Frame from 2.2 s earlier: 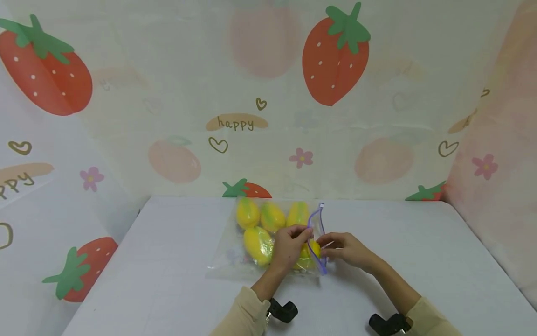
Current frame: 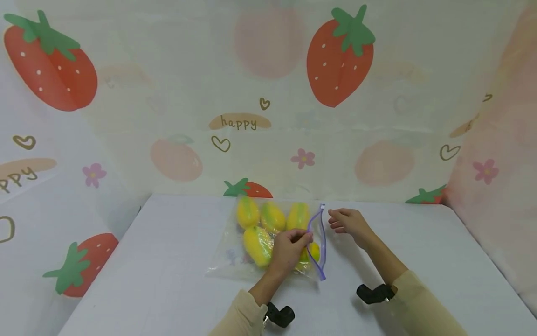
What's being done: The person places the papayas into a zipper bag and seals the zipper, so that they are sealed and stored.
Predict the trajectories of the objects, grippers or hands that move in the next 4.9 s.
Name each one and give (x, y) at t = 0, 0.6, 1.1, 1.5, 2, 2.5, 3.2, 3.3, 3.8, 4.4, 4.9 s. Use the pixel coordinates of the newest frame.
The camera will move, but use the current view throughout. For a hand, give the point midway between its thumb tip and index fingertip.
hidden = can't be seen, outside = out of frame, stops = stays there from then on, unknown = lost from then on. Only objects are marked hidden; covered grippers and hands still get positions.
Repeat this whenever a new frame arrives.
left hand: (306, 229) (309, 233) (314, 240) (321, 250) (326, 259) (329, 243) (310, 196) (308, 193) (309, 187) (312, 190) (311, 193)
right hand: (322, 210) (314, 208) (315, 206) (315, 203) (316, 202) (315, 201) (316, 199) (316, 199) (314, 198) stops

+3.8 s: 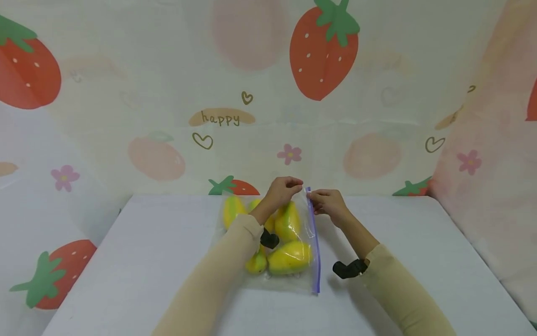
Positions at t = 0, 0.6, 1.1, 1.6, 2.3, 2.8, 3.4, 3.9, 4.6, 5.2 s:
left hand: (296, 184) (300, 187) (299, 190) (301, 190) (295, 184) (295, 188) (293, 185) (284, 181) (292, 183) (295, 188)
right hand: (302, 194) (300, 194) (299, 196) (301, 198) (298, 203) (297, 209) (300, 220) (303, 266) (305, 275) (309, 279)

